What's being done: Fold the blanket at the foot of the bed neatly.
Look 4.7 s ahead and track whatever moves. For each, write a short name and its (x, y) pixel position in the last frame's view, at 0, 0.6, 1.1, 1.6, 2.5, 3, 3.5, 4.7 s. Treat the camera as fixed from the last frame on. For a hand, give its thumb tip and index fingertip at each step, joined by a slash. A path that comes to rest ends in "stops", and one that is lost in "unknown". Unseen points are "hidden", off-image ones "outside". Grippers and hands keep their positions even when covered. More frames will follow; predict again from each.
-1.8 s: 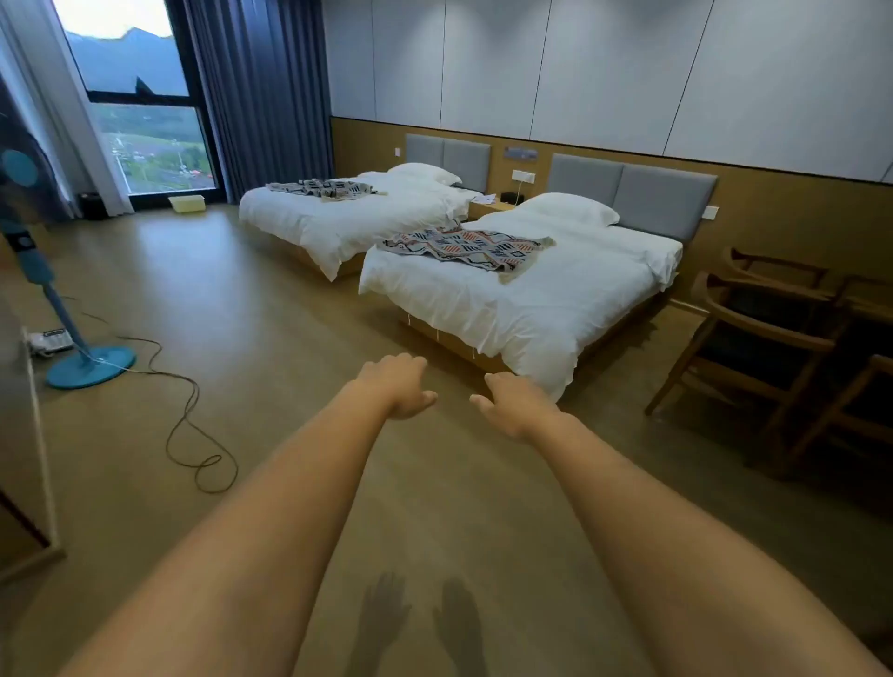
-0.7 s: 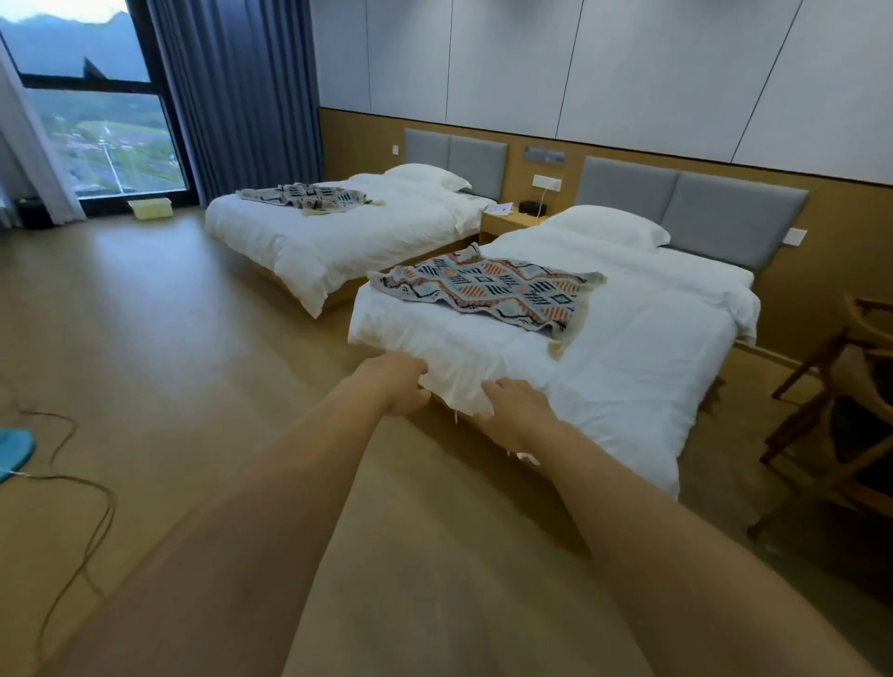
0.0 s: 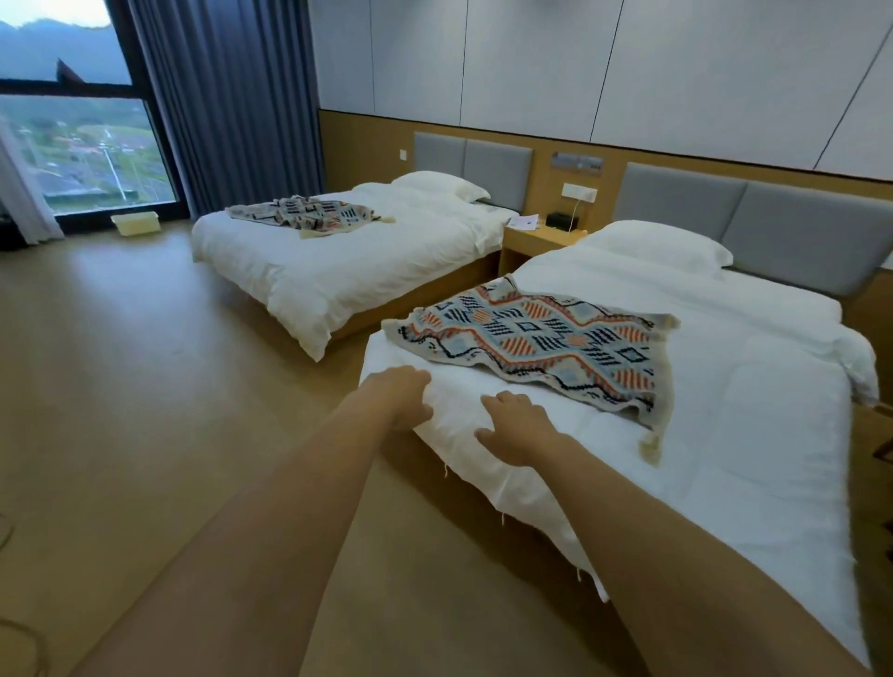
patterned knit blanket with tassels: (533, 338) (533, 338) (533, 338) (533, 338) (533, 338) (533, 338) (522, 329) (528, 314)
left hand: (432, 403)/(428, 371) (390, 298)/(390, 289) (393, 249)/(392, 246) (388, 229)/(396, 225) (450, 240)/(455, 245) (472, 272)/(475, 275) (487, 283)/(483, 283) (524, 277)/(529, 280)
right hand: (475, 424)/(484, 394) (409, 308)/(416, 300) (403, 262)/(407, 258) (395, 243)/(404, 242) (454, 253)/(461, 259) (475, 275)/(480, 278) (494, 286)/(496, 288) (533, 292)/(545, 288)

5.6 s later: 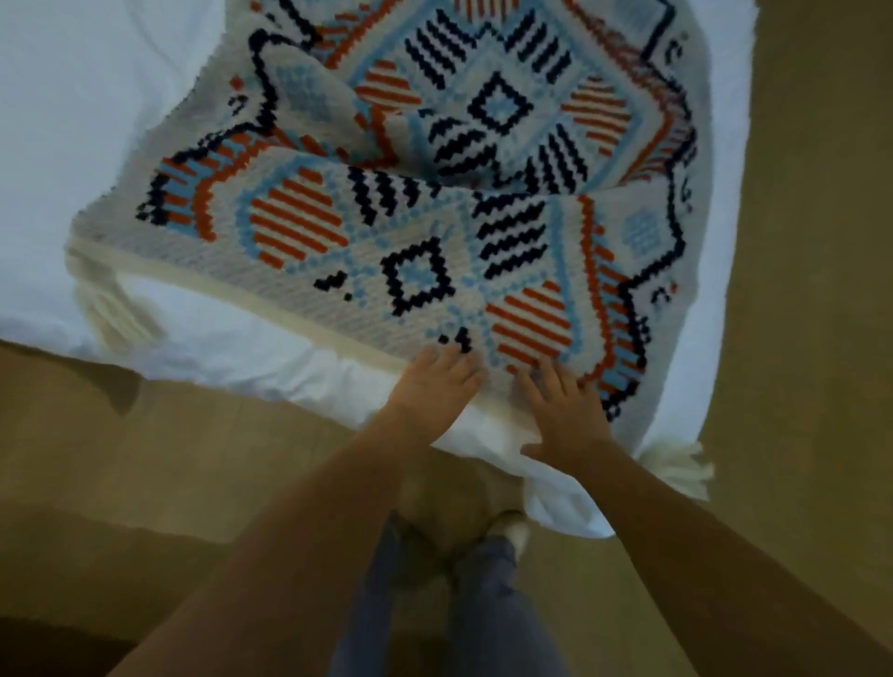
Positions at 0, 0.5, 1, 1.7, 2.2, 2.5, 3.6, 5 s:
patterned knit blanket with tassels: (474, 133) (532, 153) (537, 107) (490, 112) (490, 112) (490, 112) outside outside
left hand: (453, 394)/(484, 360) (588, 436)/(606, 391) (668, 377)/(655, 352) (789, 160)/(760, 145) (764, 7)/outside outside outside outside
right hand: (519, 441)/(522, 363) (623, 428)/(615, 412) (676, 393)/(674, 372) (842, 159)/(823, 151) outside outside outside outside

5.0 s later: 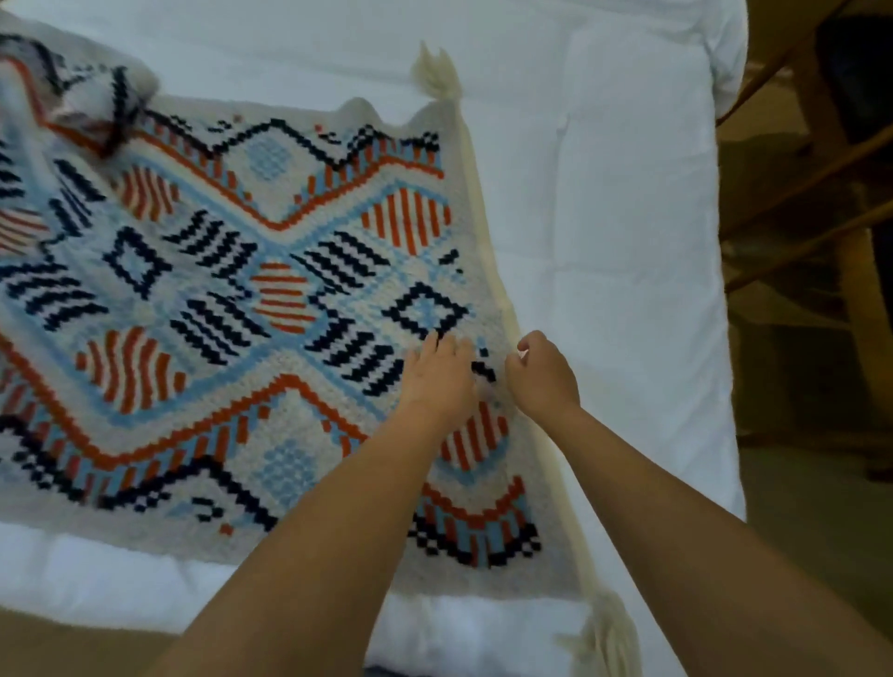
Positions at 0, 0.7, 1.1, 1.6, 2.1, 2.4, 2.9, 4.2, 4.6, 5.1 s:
patterned knit blanket with tassels: (167, 272) (260, 263) (290, 255) (368, 239) (289, 263) (258, 270) (260, 274) (148, 332) outside outside
left hand: (470, 368)/(465, 329) (429, 194)/(414, 171) (487, 194)/(455, 165) (575, 261)/(546, 208) (550, 337)/(514, 294) (539, 397)/(488, 360) (542, 460)/(532, 415) (477, 606)/(485, 549) (255, 626)/(264, 597) outside
right hand: (514, 353)/(517, 353) (437, 139)/(467, 141) (502, 130)/(505, 147) (596, 174)/(605, 193) (529, 282)/(528, 289) (518, 322)/(522, 337) (565, 348)/(576, 367) (508, 570)/(509, 571) (267, 535)/(269, 542) outside

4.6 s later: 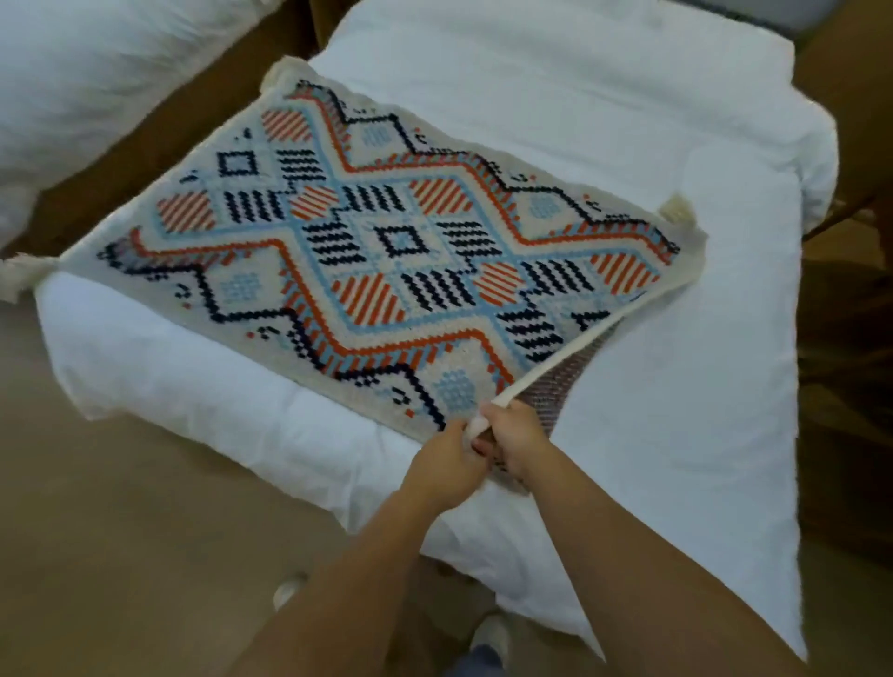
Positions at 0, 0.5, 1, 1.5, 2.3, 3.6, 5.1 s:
patterned knit blanket with tassels: (399, 241) (328, 224) (279, 172) (214, 172) (212, 201) (333, 235) (314, 188)
left hand: (485, 443)/(481, 437) (252, 294)/(251, 313) (119, 216)/(112, 237) (25, 240)/(31, 252) (59, 255)/(62, 263) (358, 149)/(363, 144) (271, 96)/(265, 103)
right hand: (481, 405)/(480, 411) (285, 278)/(280, 295) (152, 210)/(149, 216) (61, 227)/(57, 240) (74, 245)/(77, 255) (382, 139)/(378, 161) (277, 82)/(292, 72)

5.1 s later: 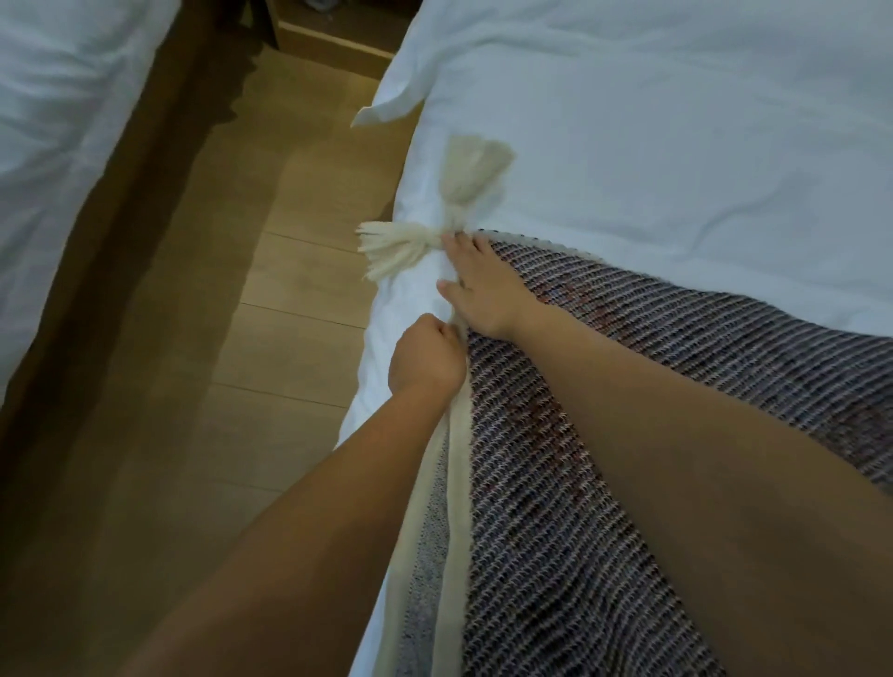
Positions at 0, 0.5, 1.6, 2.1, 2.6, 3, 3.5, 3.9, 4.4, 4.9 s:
patterned knit blanket with tassels: (628, 530) (709, 535) outside outside outside outside outside outside outside outside
left hand: (446, 317)/(444, 345) (470, 462)/(454, 454) (420, 625)/(399, 619) outside outside outside outside outside outside outside
right hand: (441, 273)/(449, 227) (446, 402)/(465, 356) outside outside outside outside outside outside outside outside

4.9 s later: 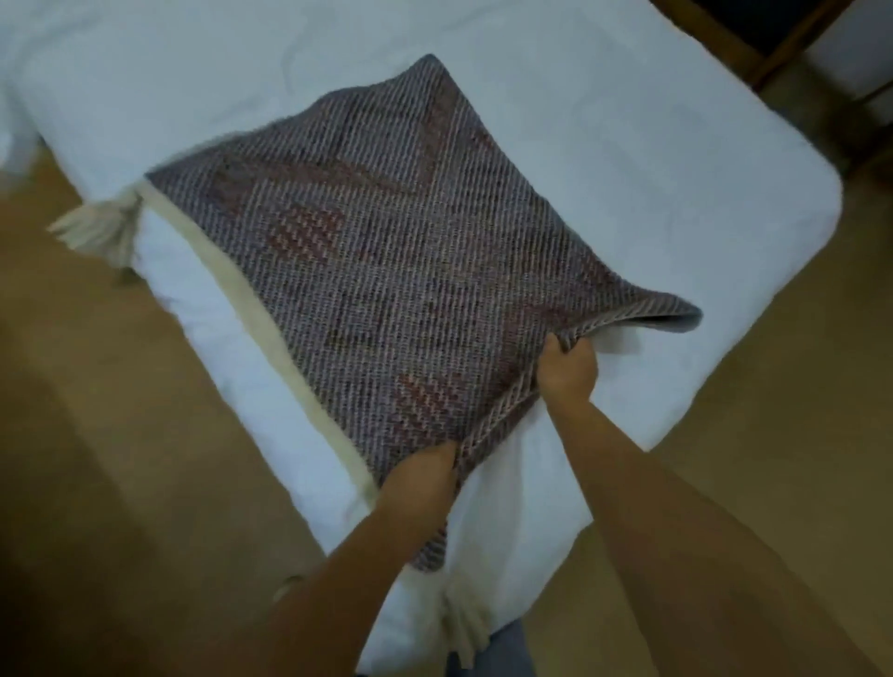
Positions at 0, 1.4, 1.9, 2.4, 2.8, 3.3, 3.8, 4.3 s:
patterned knit blanket with tassels: (412, 272) (330, 160) (333, 156) (354, 181) (385, 203) (386, 212) (387, 210) (393, 228)
left hand: (448, 455)/(448, 454) (222, 171)/(195, 167) (197, 182)/(186, 191) (301, 153)/(327, 129) (379, 134)/(386, 108) (465, 104)/(469, 97) (489, 84)/(464, 73) (469, 128)/(484, 113)
right hand: (553, 331)/(563, 334) (338, 91)/(361, 105) (329, 108)/(351, 123) (395, 128)/(420, 128) (400, 93)/(424, 79) (480, 118)/(493, 152) (531, 159)/(547, 187) (465, 131)/(484, 123)

